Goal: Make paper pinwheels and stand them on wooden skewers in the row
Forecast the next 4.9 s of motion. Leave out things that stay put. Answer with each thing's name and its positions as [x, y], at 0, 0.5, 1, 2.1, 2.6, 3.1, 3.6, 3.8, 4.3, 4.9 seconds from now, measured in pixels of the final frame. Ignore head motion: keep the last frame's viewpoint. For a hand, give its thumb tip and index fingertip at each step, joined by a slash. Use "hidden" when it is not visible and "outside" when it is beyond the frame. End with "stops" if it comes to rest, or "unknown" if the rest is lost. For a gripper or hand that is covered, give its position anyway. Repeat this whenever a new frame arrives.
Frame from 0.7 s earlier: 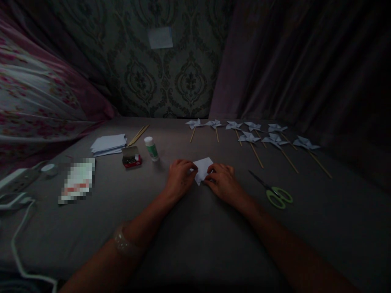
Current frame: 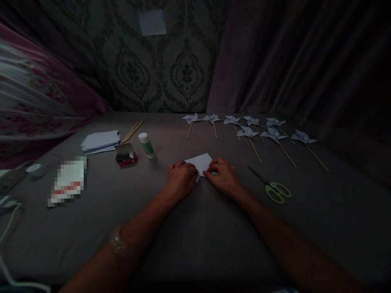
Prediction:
left hand: [197, 175]/[200, 176] [197, 175]/[201, 176] [198, 174]/[204, 172] [195, 175]/[204, 172] [196, 176]/[203, 173] [194, 174]/[201, 174] [187, 166]/[192, 164] [187, 165]/[191, 163] [202, 177]/[196, 169] [186, 167]/[190, 166]
right hand: [205, 172]/[207, 175] [206, 169]/[208, 172] [206, 169]/[208, 173] [207, 169]/[208, 172] [208, 171]/[201, 169] [206, 171]/[201, 172] [206, 169]/[201, 171] [204, 164]/[201, 168] [224, 162]/[219, 159] [218, 169]/[210, 160]

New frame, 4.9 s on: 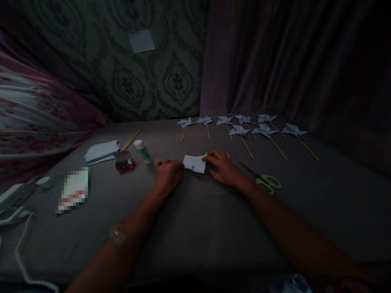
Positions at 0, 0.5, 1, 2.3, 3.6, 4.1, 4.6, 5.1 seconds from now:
left hand: [180, 168]/[185, 168] [180, 167]/[186, 167] [193, 175]/[196, 175] [194, 177]/[198, 176] [194, 177]/[200, 176] [194, 178]/[199, 177] [193, 179]/[199, 178] [188, 169]/[192, 168]
right hand: [211, 168]/[202, 160] [202, 178]/[201, 178] [198, 183]/[199, 183] [201, 171]/[204, 174] [201, 170]/[205, 174] [206, 167]/[203, 168] [203, 172]/[198, 174] [202, 169]/[199, 175]

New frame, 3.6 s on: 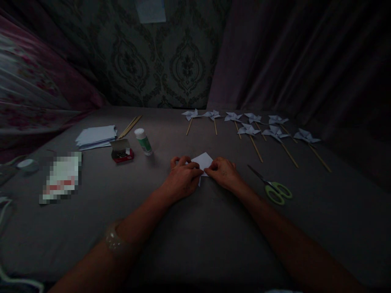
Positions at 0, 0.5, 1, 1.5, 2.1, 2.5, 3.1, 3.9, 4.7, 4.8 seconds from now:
left hand: [199, 176]/[204, 175] [199, 177]/[204, 176] [198, 178]/[203, 177] [193, 167]/[196, 166] [198, 171]/[191, 173] [195, 173]/[191, 172] [184, 162]/[185, 163] [187, 166]/[191, 162] [193, 171]/[195, 168] [193, 172]/[196, 170]
right hand: [206, 169]/[209, 174] [212, 167]/[208, 166] [209, 171]/[202, 173] [208, 168]/[203, 173] [208, 166]/[201, 170] [217, 163]/[206, 161] [218, 165]/[208, 157] [196, 175]/[199, 174] [201, 173]/[201, 176] [201, 173]/[202, 176]

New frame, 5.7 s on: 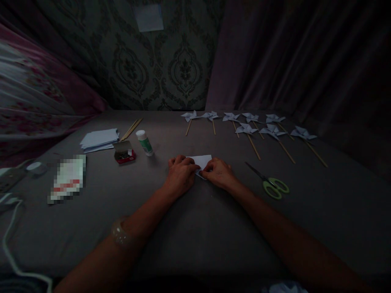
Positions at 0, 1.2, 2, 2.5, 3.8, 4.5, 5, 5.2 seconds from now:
left hand: [194, 171]/[201, 169] [196, 175]/[201, 174] [201, 177]/[203, 181] [199, 176]/[201, 180] [199, 175]/[198, 175] [198, 176]/[200, 176] [198, 176]/[201, 176] [198, 176]/[203, 174]
right hand: [200, 172]/[203, 175] [206, 170]/[200, 171] [205, 171]/[199, 171] [223, 171]/[208, 165] [206, 177]/[204, 179] [205, 168]/[206, 170] stops

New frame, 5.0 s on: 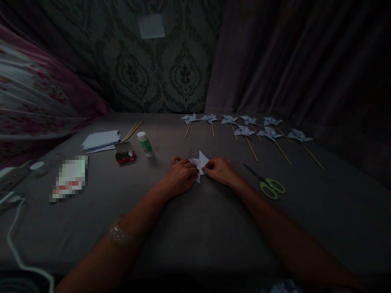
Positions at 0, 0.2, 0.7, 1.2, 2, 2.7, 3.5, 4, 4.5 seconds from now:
left hand: [197, 176]/[199, 176] [196, 176]/[202, 174] [197, 175]/[202, 175] [197, 175]/[202, 175] [196, 175]/[199, 178] [185, 160]/[187, 161] [185, 162]/[188, 162] [194, 169]/[195, 168] [194, 171]/[196, 168]

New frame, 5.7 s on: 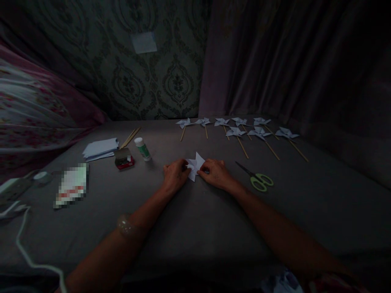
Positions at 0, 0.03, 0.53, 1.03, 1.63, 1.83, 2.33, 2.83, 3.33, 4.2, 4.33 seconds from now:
folded white paper pinwheel: [195, 166] [195, 166] [195, 167] [193, 170] [191, 152] [191, 151] [189, 157] [190, 159] [195, 162] stops
left hand: [189, 169]/[188, 165] [189, 169]/[188, 165] [189, 169]/[188, 167] [192, 166]/[190, 167] [187, 158]/[180, 156] [185, 157]/[176, 156] [188, 156]/[183, 158] [190, 157]/[188, 159] [196, 161]/[193, 162] stops
right hand: [198, 172]/[200, 173] [198, 172]/[200, 173] [199, 176]/[199, 176] [197, 169]/[197, 171] [200, 164]/[193, 163] [199, 166]/[191, 164] [195, 173]/[186, 172] [196, 163]/[195, 164] [194, 165]/[196, 167] stops

